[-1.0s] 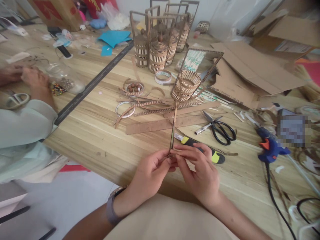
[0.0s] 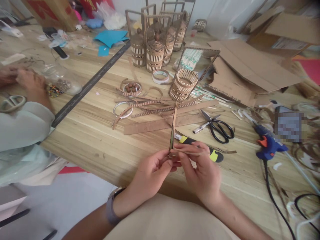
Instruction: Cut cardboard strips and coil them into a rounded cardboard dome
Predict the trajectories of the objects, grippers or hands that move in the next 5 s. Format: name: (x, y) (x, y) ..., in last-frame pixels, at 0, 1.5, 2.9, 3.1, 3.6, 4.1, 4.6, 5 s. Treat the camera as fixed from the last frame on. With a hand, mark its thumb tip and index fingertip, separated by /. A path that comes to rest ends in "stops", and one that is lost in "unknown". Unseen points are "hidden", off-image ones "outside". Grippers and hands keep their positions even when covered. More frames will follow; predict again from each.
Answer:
corrugated cardboard strip: (173, 131) (173, 131) (180, 130) (180, 132) (177, 132) (167, 122) (168, 125) (172, 125)
thin cardboard liner strip: (189, 153) (196, 158) (196, 158) (211, 145) (204, 136) (197, 131) (190, 127) (185, 124)
black and yellow utility knife: (199, 147) (199, 147) (199, 147) (199, 147) (199, 147) (197, 145) (198, 157) (188, 165)
left hand: (179, 158)/(184, 153) (178, 156)/(183, 153) (179, 157)/(184, 155) (180, 158)/(185, 155) (175, 154)/(178, 157) (162, 142)/(162, 150) (160, 141)/(165, 147) (164, 145)/(167, 155)
right hand: (181, 152)/(178, 154) (180, 155)/(175, 157) (180, 156)/(178, 158) (184, 154)/(180, 154) (181, 153)/(178, 153) (189, 145)/(188, 137) (187, 158)/(182, 140) (176, 164)/(166, 147)

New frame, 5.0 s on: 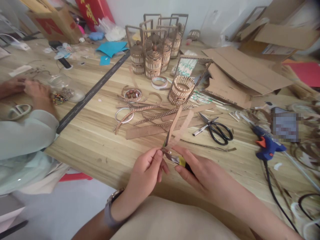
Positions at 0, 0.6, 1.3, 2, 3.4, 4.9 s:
corrugated cardboard strip: (172, 129) (173, 128) (169, 134) (174, 131) (170, 135) (173, 146)
thin cardboard liner strip: (184, 127) (189, 135) (200, 125) (196, 137) (201, 130) (211, 153)
black and yellow utility knife: (188, 167) (190, 167) (189, 163) (193, 168) (205, 181) (206, 168)
left hand: (165, 148)/(168, 158) (166, 151)/(171, 163) (169, 153)/(175, 163) (168, 155)/(176, 156) (171, 159)/(177, 172) (174, 166)/(181, 171)
right hand: (177, 166)/(167, 150) (180, 167)/(165, 146) (181, 164)/(167, 148) (182, 170)/(169, 148) (191, 163)/(170, 152) (185, 162)/(180, 164)

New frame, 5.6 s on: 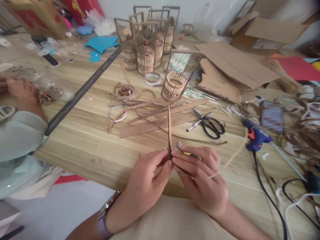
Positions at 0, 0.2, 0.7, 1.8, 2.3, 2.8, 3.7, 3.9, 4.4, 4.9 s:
corrugated cardboard strip: (170, 132) (174, 132) (178, 136) (178, 139) (179, 139) (178, 141) (174, 142) (176, 144) (173, 143) (172, 145)
thin cardboard liner strip: (227, 163) (223, 170) (220, 160) (202, 161) (215, 162) (222, 164) (209, 152) (221, 147) (219, 147) (217, 142)
black and yellow utility knife: (193, 157) (188, 152) (190, 156) (188, 154) (186, 152) (186, 151) (185, 149) stops
left hand: (170, 160)/(174, 163) (169, 160)/(175, 169) (169, 160)/(175, 167) (172, 159)/(182, 160) (173, 158)/(179, 165) (175, 160)/(181, 163) (171, 158)/(176, 166) (170, 161)/(176, 170) (171, 160)/(176, 167) (172, 159)/(176, 165)
right hand: (180, 163)/(173, 163) (181, 164)/(173, 164) (183, 161)/(177, 164) (186, 159)/(183, 160) (181, 160)/(179, 162) (185, 160)/(182, 160) (179, 159)/(177, 160) (186, 159)/(183, 159) (181, 159)/(179, 161) (177, 160)/(176, 163)

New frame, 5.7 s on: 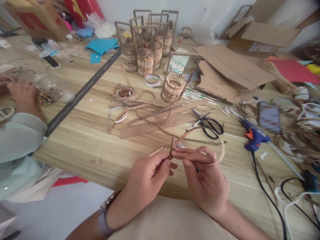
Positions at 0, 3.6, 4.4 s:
thin cardboard liner strip: (222, 147) hidden (178, 126)
black and yellow utility knife: (184, 148) (224, 162) (240, 166)
left hand: (171, 160)/(178, 164) (145, 126)/(154, 124) (138, 130)/(150, 133)
right hand: (184, 159)/(180, 157) (224, 164)/(216, 155) (201, 142)/(204, 149)

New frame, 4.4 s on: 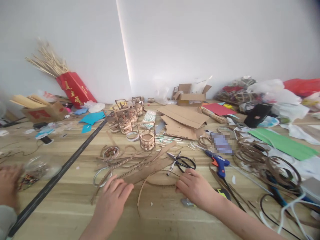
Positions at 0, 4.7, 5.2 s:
left hand: (120, 188)/(132, 188) (165, 218)/(161, 220) (163, 218)/(159, 223)

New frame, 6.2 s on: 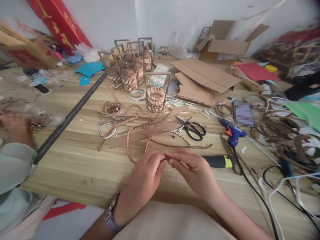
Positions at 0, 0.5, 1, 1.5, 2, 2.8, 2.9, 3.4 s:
corrugated cardboard strip: (166, 159) (170, 162) (168, 161) (169, 162) (172, 167) (175, 166) (175, 167) (178, 170)
left hand: (164, 159)/(166, 162) (165, 164)/(171, 165) (166, 162)/(170, 163) (165, 163)/(171, 161) (162, 167)/(171, 167) (169, 167)/(175, 166) (170, 168)/(175, 167) (170, 171)/(178, 168)
right hand: (170, 159)/(162, 157) (176, 161)/(166, 159) (171, 161)/(166, 161) (171, 162)/(171, 166) (171, 167)/(173, 167) (176, 165)/(172, 165) (176, 165)/(173, 165) (177, 168)/(182, 173)

